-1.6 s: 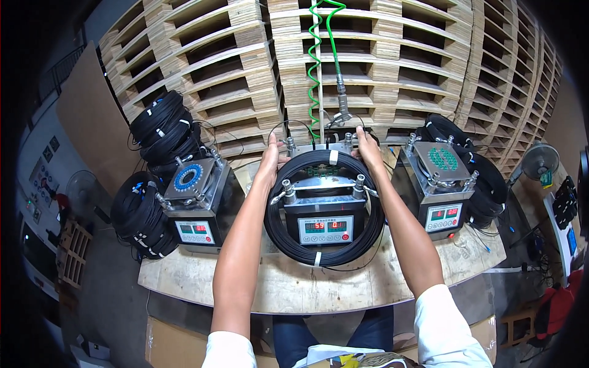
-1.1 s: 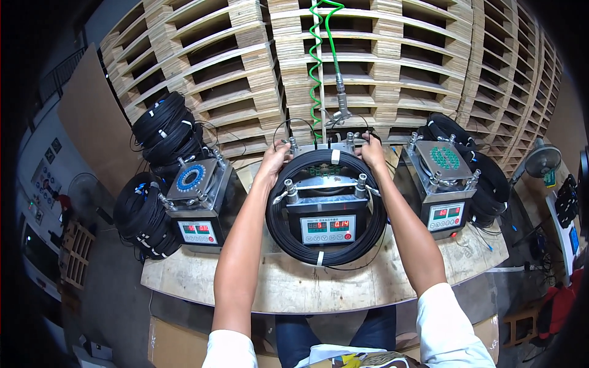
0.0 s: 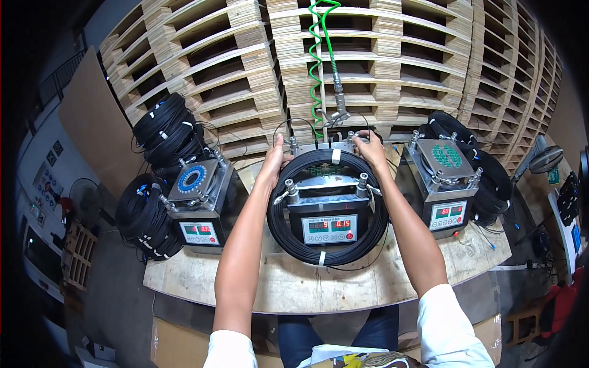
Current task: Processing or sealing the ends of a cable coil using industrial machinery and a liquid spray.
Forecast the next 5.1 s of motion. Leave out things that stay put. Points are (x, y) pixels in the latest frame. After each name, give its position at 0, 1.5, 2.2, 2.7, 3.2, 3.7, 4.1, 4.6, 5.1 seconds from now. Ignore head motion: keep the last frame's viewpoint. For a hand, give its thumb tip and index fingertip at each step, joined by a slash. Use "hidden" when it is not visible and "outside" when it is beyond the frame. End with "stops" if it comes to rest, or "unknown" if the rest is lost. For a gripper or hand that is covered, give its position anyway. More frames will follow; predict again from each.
left hand: (276, 135)/(279, 145) (278, 135)/(274, 145) (277, 137)/(282, 152) (276, 137)/(284, 154) (280, 135)/(289, 152) (279, 136)/(290, 153) (279, 137)/(285, 152) (279, 142)/(284, 153) (280, 141)/(284, 148)

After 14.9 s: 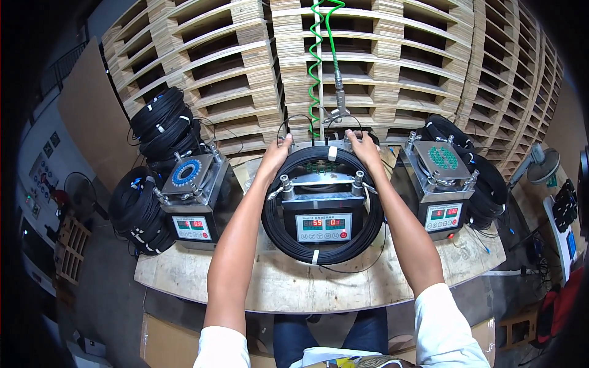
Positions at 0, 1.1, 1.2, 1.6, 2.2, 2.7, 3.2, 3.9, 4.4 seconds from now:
left hand: (287, 136)/(282, 143) (287, 138)/(285, 147) (286, 138)/(284, 148) (286, 141)/(285, 148) (289, 145)/(283, 144) (294, 153)/(281, 132) (271, 135)/(280, 132) (270, 133)/(272, 139) (283, 134)/(285, 136)
right hand: (345, 131)/(354, 134) (351, 124)/(352, 128) (360, 119)/(353, 124) (347, 128)/(352, 137) (354, 128)/(347, 130) (333, 137)/(345, 135) (351, 126)/(351, 132) (333, 125)/(332, 136) (346, 140)/(352, 130)

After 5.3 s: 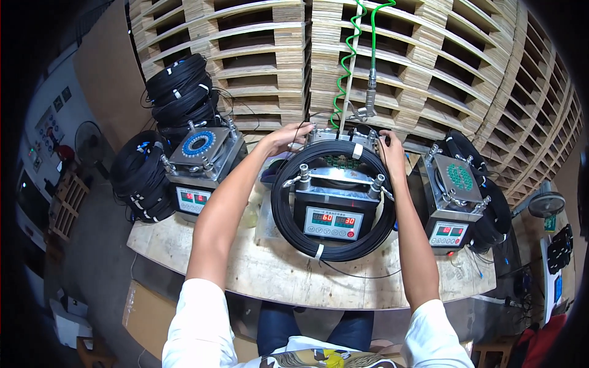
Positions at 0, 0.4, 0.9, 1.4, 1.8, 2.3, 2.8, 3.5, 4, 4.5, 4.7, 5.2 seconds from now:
left hand: (312, 124)/(316, 130) (269, 141)/(267, 142) (290, 182)/(284, 177) (328, 192)/(322, 184) (325, 178)/(308, 147) (327, 186)/(310, 148) (327, 187)/(308, 150) (325, 186)/(308, 149) (347, 121)/(347, 115) (329, 139)/(329, 136) (328, 139)/(330, 136) (331, 130)/(338, 121)
right hand: (379, 138)/(382, 133) (405, 143)/(402, 138) (400, 180)/(399, 174) (399, 182)/(401, 179) (390, 190)/(396, 187) (364, 195)/(370, 196) (353, 122)/(357, 119) (357, 145)/(351, 141) (359, 146)/(363, 142) (362, 148)/(364, 141) (362, 148)/(363, 142) (363, 141)/(364, 138)

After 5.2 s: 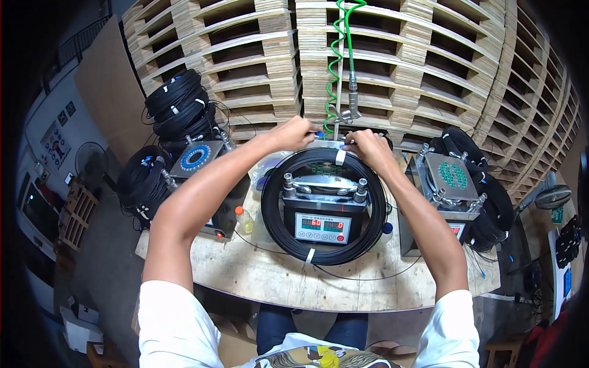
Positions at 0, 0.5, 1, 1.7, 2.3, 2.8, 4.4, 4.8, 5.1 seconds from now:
black cable coil: (324, 206) (321, 208) (325, 205) (316, 257) (318, 306) (313, 307) (313, 299) stops
metal fixture plate with green connectors: (327, 168) (327, 168) (327, 168) (327, 168) (327, 168) (327, 168) (331, 160) (318, 126) (306, 133)
left hand: (316, 137)/(323, 128) (315, 146)/(311, 132) (320, 165)/(315, 136) (297, 203)/(297, 188) (299, 275)/(299, 269) (304, 273)/(304, 260) (308, 158)/(308, 159) (300, 149)/(298, 138) (300, 153)/(297, 153)
right hand: (349, 146)/(351, 143) (360, 132)/(358, 130) (355, 173)/(359, 150) (362, 209)/(361, 188) (341, 275)/(341, 262) (340, 277)/(344, 261) (354, 147)/(361, 157) (354, 102)/(353, 112) (324, 100)/(326, 109)

